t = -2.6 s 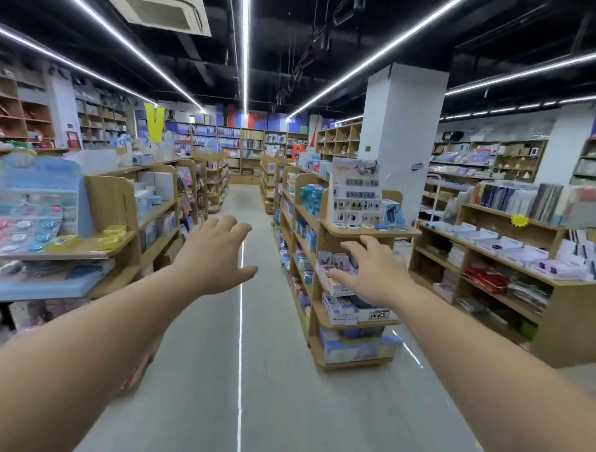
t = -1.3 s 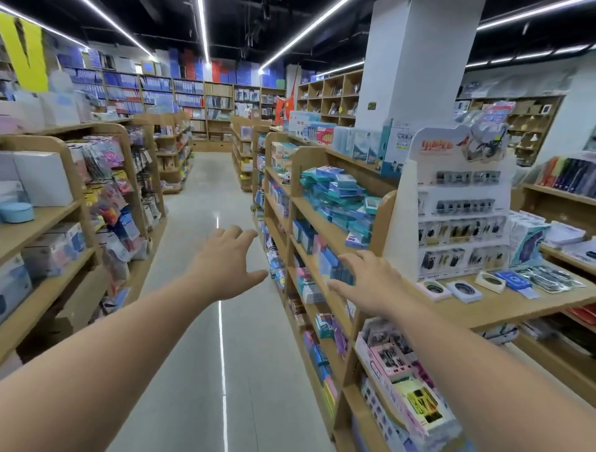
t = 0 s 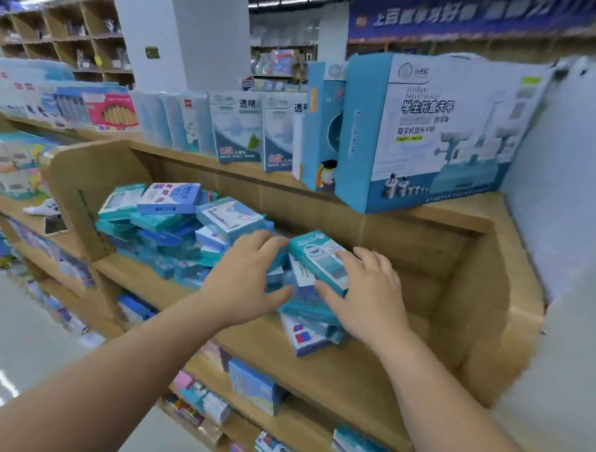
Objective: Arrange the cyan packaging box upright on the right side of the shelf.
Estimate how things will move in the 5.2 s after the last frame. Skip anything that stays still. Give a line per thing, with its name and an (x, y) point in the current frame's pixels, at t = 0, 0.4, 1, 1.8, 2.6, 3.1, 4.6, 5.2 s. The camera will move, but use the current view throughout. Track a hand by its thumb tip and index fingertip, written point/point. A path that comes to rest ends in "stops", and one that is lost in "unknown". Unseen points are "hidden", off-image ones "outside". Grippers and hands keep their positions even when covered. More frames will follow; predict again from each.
cyan and white tall box: (321, 260) (330, 261) (328, 261) (335, 267) (379, 303) (401, 316) (386, 333) (414, 296)
cyan and white tall box: hidden hidden hidden hidden (313, 247) (330, 252) (336, 256) (338, 258)
left hand: (295, 288)/(286, 239) (317, 283)/(327, 242) (319, 270)/(330, 250) (327, 293)/(347, 232) (365, 278)/(366, 268) (347, 266)/(354, 247) (347, 272)/(339, 237) (348, 277)/(336, 245)
right hand: (317, 281)/(338, 252) (338, 264)/(369, 259) (360, 274)/(397, 270) (352, 275)/(361, 268) (382, 311)/(389, 307) (406, 321)/(417, 319) (363, 352)/(392, 329) (385, 318)/(418, 299)

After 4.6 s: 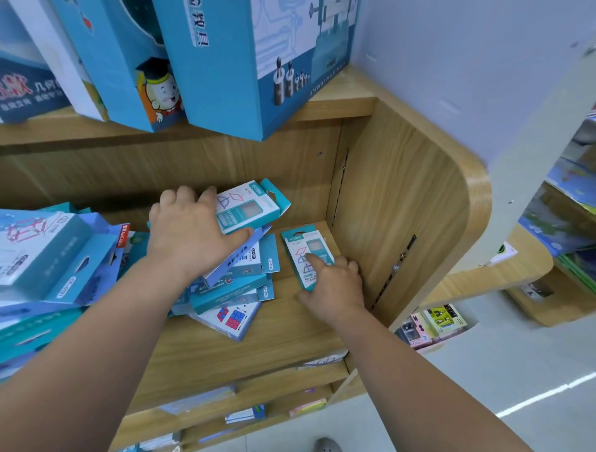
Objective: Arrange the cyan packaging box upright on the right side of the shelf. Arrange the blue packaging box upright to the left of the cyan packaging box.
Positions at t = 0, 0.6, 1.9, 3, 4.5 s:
cyan and white tall box: (310, 257) (313, 209) (317, 159) stops
cyan and white tall box: (228, 212) (236, 215) (324, 226) (322, 202) (316, 197)
periwinkle and white area-learning box: (237, 253) (237, 253) (237, 253) (237, 253) (306, 286)
blue geometry kit box: (246, 260) (246, 260) (246, 260) (246, 260) (227, 249)
left hand: (251, 224)/(212, 185) (259, 230)/(216, 198) (309, 192)/(301, 178) (293, 187)/(287, 176) (233, 272)/(215, 229)
right hand: (300, 288)/(310, 249) (299, 243)/(319, 209) (337, 230)/(350, 195) (316, 236)/(317, 209) (335, 250)/(327, 250)

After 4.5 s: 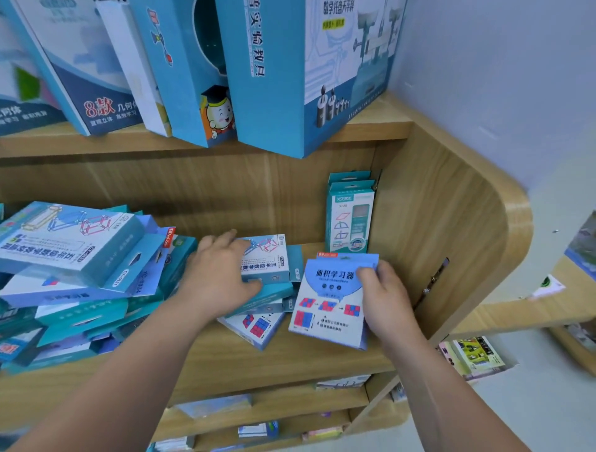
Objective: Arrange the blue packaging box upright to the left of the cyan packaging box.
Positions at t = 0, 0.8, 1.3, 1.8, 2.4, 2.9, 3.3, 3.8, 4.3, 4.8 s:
periwinkle and white area-learning box: (332, 300) (324, 326) (324, 326) (324, 326) (324, 328) (322, 335) stops
blue geometry kit box: (258, 258) (291, 232) (297, 227) (304, 227) (302, 204) stops
math kit box with green disc: hidden (265, 279) (265, 279) (265, 279) (265, 279) (254, 272) (287, 271) (299, 254) (245, 235) (240, 230)
blue geometry kit box: hidden hidden (280, 304) (280, 304) (280, 304) (280, 304) (280, 304) (258, 294) (258, 302) (256, 300)
left hand: (262, 281)/(248, 238) (309, 261)/(271, 225) (278, 221)/(264, 196) (300, 221)/(291, 208) (291, 239)/(279, 220) (269, 292)/(261, 261) (249, 288)/(245, 262) (270, 313)/(252, 281) (258, 324)/(243, 287) (257, 323)/(239, 277)
right hand: (363, 268)/(354, 267) (306, 238)/(310, 234) (313, 222)/(315, 203) (327, 253)/(329, 237) (306, 314)/(319, 287) (271, 264)/(281, 264) (302, 259)/(308, 243) (313, 245)/(316, 222) (263, 236)/(267, 213) (270, 238)/(274, 207)

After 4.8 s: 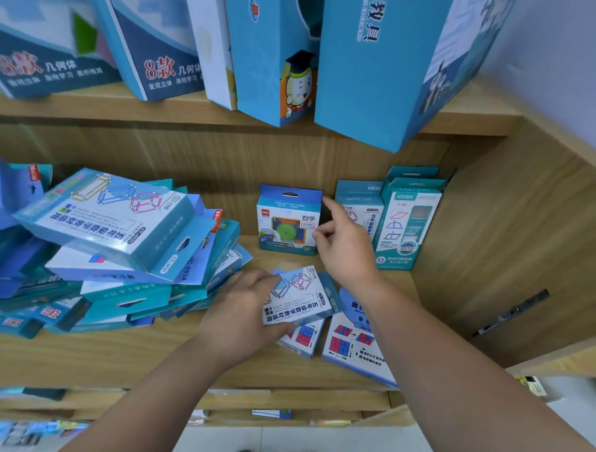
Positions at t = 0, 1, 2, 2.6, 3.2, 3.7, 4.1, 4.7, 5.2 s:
blue geometry kit box: (296, 296) (360, 233) (365, 237) (356, 231) (358, 212) stops
blue geometry kit box: (107, 217) (107, 217) (107, 217) (107, 217) (128, 214) (133, 209) (168, 200) (295, 246) (347, 244)
periwinkle and white area-learning box: (121, 267) (121, 267) (121, 267) (121, 267) (121, 267) (121, 267) (121, 267) (146, 245) (173, 220)
left hand: (297, 322)/(279, 269) (345, 253)/(341, 222) (342, 253)/(336, 218) (288, 277)/(288, 256) (82, 226)/(65, 215) (83, 232)/(72, 213) (86, 227)/(54, 178) (142, 297)/(143, 198) (176, 271)/(178, 183)
right hand: (316, 231)/(324, 198) (372, 232)/(396, 195) (377, 246)/(385, 240) (346, 250)/(356, 235) (189, 181)/(195, 186) (111, 208)/(156, 211) (161, 211)/(189, 177) (310, 260)/(308, 226) (352, 265)/(371, 226)

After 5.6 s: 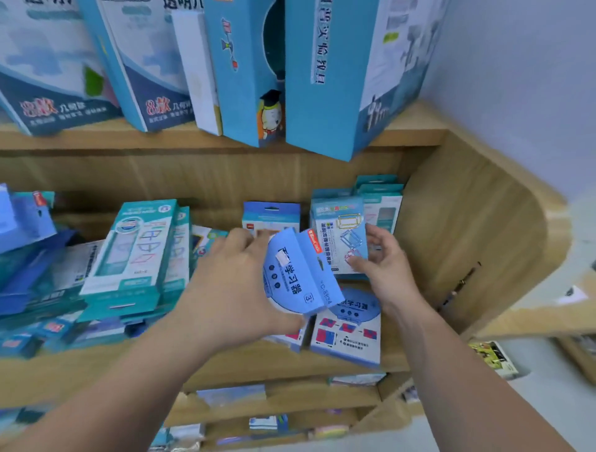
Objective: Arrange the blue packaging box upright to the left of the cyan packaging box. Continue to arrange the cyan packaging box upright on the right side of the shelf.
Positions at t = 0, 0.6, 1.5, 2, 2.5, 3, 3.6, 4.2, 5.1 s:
periwinkle and white area-learning box: (347, 328) (347, 328) (347, 328) (347, 328) (347, 328) (347, 328) (347, 328) (353, 316) (285, 315)
periwinkle and white area-learning box: (284, 275) (280, 305) (285, 316) (285, 316) (285, 316) (285, 316) (285, 316) (283, 302) (240, 316)
left hand: (307, 322)/(281, 248) (313, 315)/(267, 279) (323, 240)/(314, 221) (319, 258)/(309, 239) (323, 240)/(303, 216) (334, 235)/(327, 216) (330, 242)/(320, 224) (287, 325)/(280, 285) (169, 321)/(168, 329)
right hand: (348, 262)/(361, 232) (342, 253)/(354, 250) (345, 247)/(358, 222) (360, 235)/(371, 231) (344, 242)/(363, 218) (344, 243)/(357, 220) (349, 260)/(373, 233) (341, 348)/(351, 275) (213, 266)/(217, 248)

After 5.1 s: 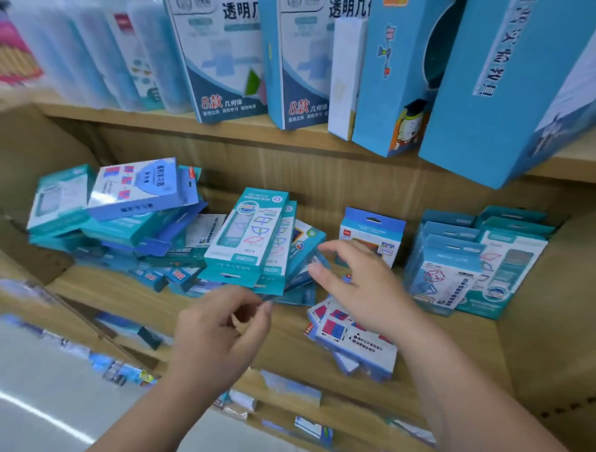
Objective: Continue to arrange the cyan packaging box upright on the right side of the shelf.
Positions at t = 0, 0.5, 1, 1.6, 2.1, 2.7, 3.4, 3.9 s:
cyan and white tall box: (248, 231) (255, 228) (292, 248) (383, 268) (416, 272) (507, 291) (505, 287) (504, 274)
cyan and white tall box: (278, 250) (278, 250) (278, 250) (279, 248) (301, 241) (378, 295) (377, 284) (381, 280)
left hand: (264, 303)/(261, 310) (268, 261)/(227, 224) (261, 277)/(276, 198) (245, 241)/(299, 222) (274, 254)/(318, 220) (414, 313)/(388, 273) (411, 301)/(387, 253) (414, 298)/(391, 249)
right hand: (310, 264)/(315, 248) (274, 249)/(273, 242) (314, 283)/(300, 221) (371, 292)/(403, 251) (393, 296)/(436, 259) (471, 308)/(533, 293) (473, 298)/(533, 293) (472, 295)/(496, 268)

